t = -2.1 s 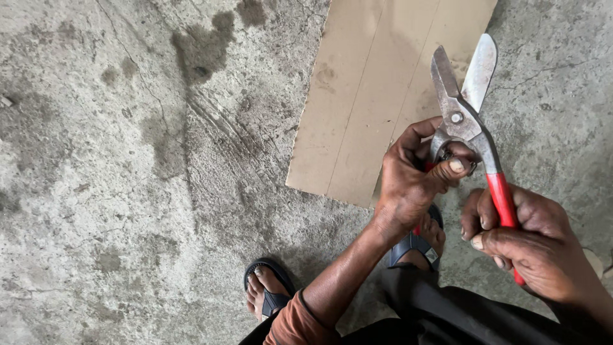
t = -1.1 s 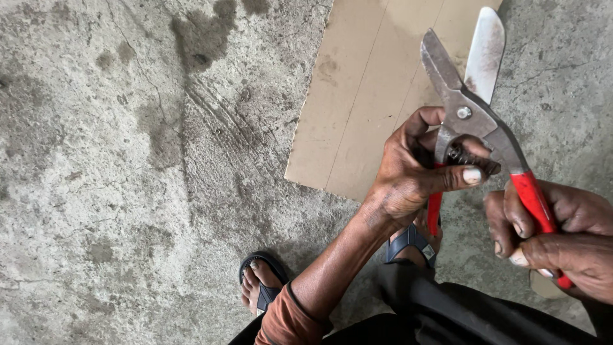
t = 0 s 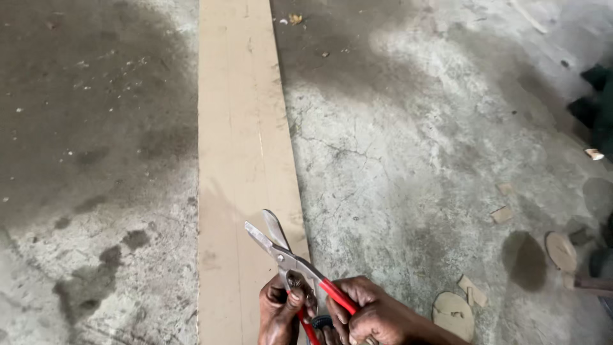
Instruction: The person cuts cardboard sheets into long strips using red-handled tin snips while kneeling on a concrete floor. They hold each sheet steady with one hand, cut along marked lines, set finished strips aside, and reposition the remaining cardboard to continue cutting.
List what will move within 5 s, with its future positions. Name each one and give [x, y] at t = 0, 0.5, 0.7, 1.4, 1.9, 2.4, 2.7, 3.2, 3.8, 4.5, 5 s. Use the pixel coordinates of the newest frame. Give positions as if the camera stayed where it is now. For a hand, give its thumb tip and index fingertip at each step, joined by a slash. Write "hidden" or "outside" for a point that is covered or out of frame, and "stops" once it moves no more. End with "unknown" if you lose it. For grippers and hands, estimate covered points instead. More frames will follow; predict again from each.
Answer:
red-handled tin snips: [287, 265] [296, 262] [293, 264] [323, 224] [334, 222] [337, 227] [363, 236] [317, 325] [319, 344] outside [298, 331]
wide cardboard sheet: [244, 172] [244, 172] [244, 172] [244, 172] [244, 172] [244, 172] [244, 172] [244, 172] [258, 290] [266, 287] [261, 292]
left hand: [300, 289]/[306, 287] [308, 288]/[317, 289] [310, 289]/[321, 281] [336, 259]/[341, 255] [349, 252]/[322, 240] [343, 261]/[306, 243] [363, 272]/[334, 253] outside/[283, 314] outside/[278, 325] outside/[276, 326] outside/[280, 326]
right hand: [360, 334]/[352, 318] [373, 337]/[367, 324] [361, 335]/[357, 320] [383, 312]/[369, 296] [377, 286]/[377, 288] [358, 293]/[363, 291] [400, 316]/[391, 302] outside outside outside outside

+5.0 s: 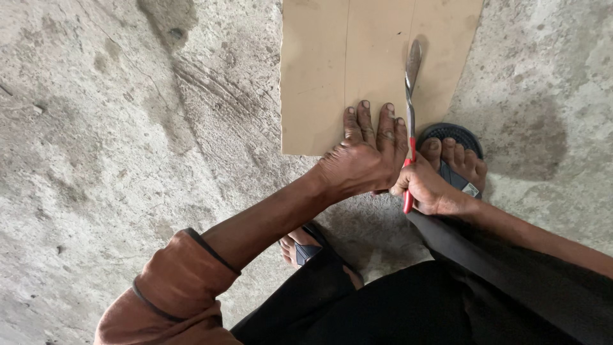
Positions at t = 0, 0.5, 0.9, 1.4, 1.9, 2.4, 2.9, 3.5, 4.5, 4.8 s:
red-handled tin snips: [411, 120] [416, 105] [412, 76] [399, 55] [391, 73] [396, 64] [409, 46] [413, 20] outside outside
wide cardboard sheet: [374, 67] [348, 44] outside outside hidden hidden hidden hidden hidden hidden
left hand: [389, 148]/[391, 115] [387, 142]/[391, 112] [387, 145]/[384, 123] [381, 158]/[369, 153] [381, 165]/[370, 160] [382, 166]/[371, 161] [391, 179]/[387, 168] [395, 180]/[392, 168] [420, 190]/[417, 169] [439, 186]/[424, 170]
right hand: [395, 186]/[393, 169] [398, 148]/[388, 152] [397, 151]/[393, 145] [412, 158]/[421, 155] [408, 145]/[420, 150] [406, 147]/[417, 146] [393, 99]/[383, 104] [398, 61]/[390, 71] [405, 17]/[384, 32] [404, 24]/[393, 42]

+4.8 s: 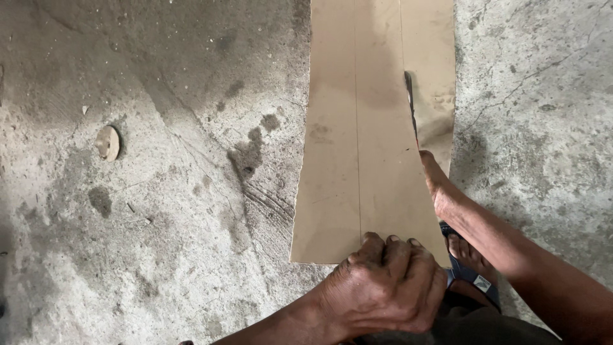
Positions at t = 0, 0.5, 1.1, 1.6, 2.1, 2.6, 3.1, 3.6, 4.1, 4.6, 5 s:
red-handled tin snips: [412, 110] [411, 89] [410, 73] [412, 84] [415, 78] [411, 57] [410, 52] [414, 58] [425, 45] [415, 42] [402, 47]
wide cardboard sheet: [372, 129] [368, 130] [365, 131] [363, 131] [360, 135] [358, 126] [355, 127] [345, 130] [332, 143] [330, 146] [319, 142]
left hand: [423, 273]/[409, 261] [428, 274]/[409, 264] [439, 278]/[407, 265] [411, 273]/[408, 256] [415, 283]/[406, 260] [417, 281]/[412, 260] [413, 283]/[411, 259] [403, 286]/[401, 257] [399, 280]/[393, 264] [399, 288]/[404, 268] [373, 277]/[361, 267]
right hand: [404, 155]/[398, 166] [411, 135]/[399, 151] [398, 123]/[389, 131] [402, 110]/[396, 115] [414, 106]/[407, 104] [400, 87]/[389, 98] [393, 77]/[383, 94] [399, 78]/[395, 85] [427, 83]/[428, 81] [418, 65]/[423, 63] [395, 68]/[392, 71]

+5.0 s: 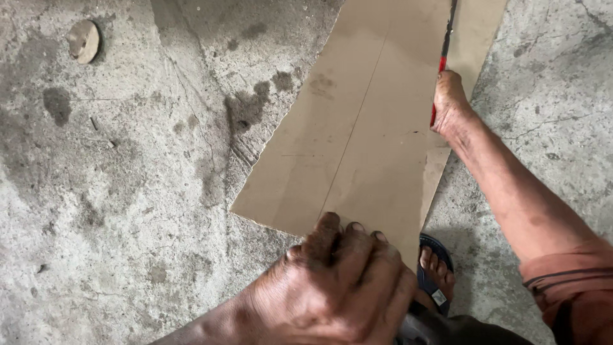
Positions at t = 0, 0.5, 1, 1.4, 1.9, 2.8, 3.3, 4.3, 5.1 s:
red-handled tin snips: [444, 53] [434, 49] [437, 49] [427, 46] [422, 50] [401, 179] [386, 184] outside [442, 186]
wide cardboard sheet: [359, 120] [352, 83] [324, 101] [320, 95] [312, 107] [363, 82] [358, 101] [366, 85] [324, 129]
narrow cardboard strip: hidden [427, 140] [427, 140] [427, 140] [427, 140] [427, 140] [427, 140] [605, 57] [598, 25]
left hand: [373, 274]/[364, 260] [210, 191]/[215, 198] [255, 230]/[256, 230] [260, 223]/[256, 224] [263, 219]/[261, 224] [310, 176]/[270, 145] [316, 174]/[285, 152] [310, 166]/[304, 169] [270, 248]/[269, 251]
right hand: [429, 71]/[426, 74] [418, 83]/[412, 78] [420, 83]/[404, 80] [416, 78]/[401, 73] [410, 84]/[403, 75] [424, 222]/[399, 198] [459, 203]/[427, 159] outside [560, 135]/outside

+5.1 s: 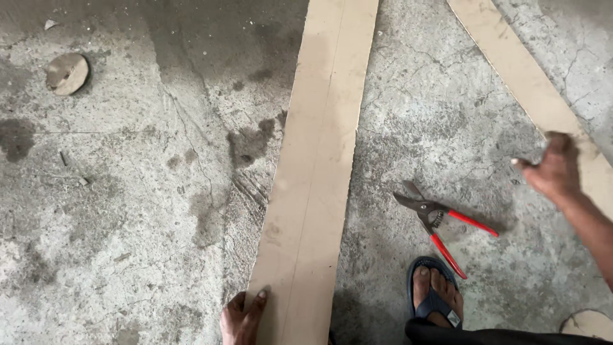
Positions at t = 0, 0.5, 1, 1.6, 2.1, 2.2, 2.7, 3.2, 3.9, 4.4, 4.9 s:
red-handled tin snips: [433, 213] [433, 213] [433, 213] [429, 218] [465, 226] [456, 238] [482, 309] [477, 309] [469, 304] [459, 288] [459, 285]
wide cardboard sheet: [316, 168] [330, 163] [364, 174] [364, 147] [368, 149] [375, 165] [402, 197] [407, 202] [427, 200] stops
narrow cardboard strip: [532, 91] [531, 153] [530, 250] stops
left hand: [265, 291]/[261, 296] [290, 293]/[289, 293] [347, 233]/[341, 226] [356, 249]/[351, 238] [382, 251]/[382, 245] [388, 252]/[389, 247] [422, 249]/[424, 252] [417, 253]/[404, 243] [426, 251]/[428, 251] [427, 249]/[431, 251] [428, 246]/[435, 250]

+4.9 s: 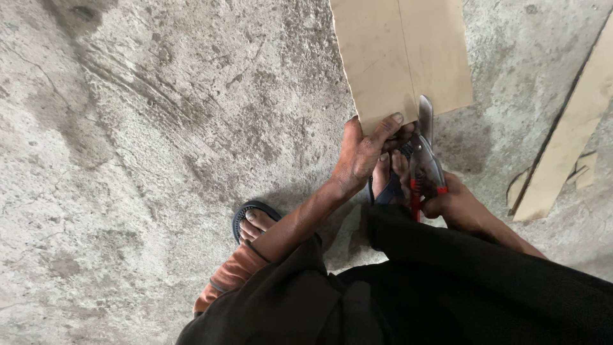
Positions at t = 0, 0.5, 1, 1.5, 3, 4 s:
red-handled tin snips: [424, 158] [435, 165] [398, 130] [298, 122] [415, 116] [429, 178]
wide cardboard sheet: [402, 58] outside outside outside outside outside
left hand: [394, 117]/[402, 118] [402, 168]/[402, 164] [392, 161]/[394, 144] [305, 154]/[301, 143] [362, 138]/[345, 95] [412, 107]/[399, 95]
right hand: [431, 212]/[408, 182] [456, 223]/[426, 195] [407, 166]/[408, 161] [323, 171]/[319, 154] [416, 198]/[399, 157] [437, 232]/[427, 201]

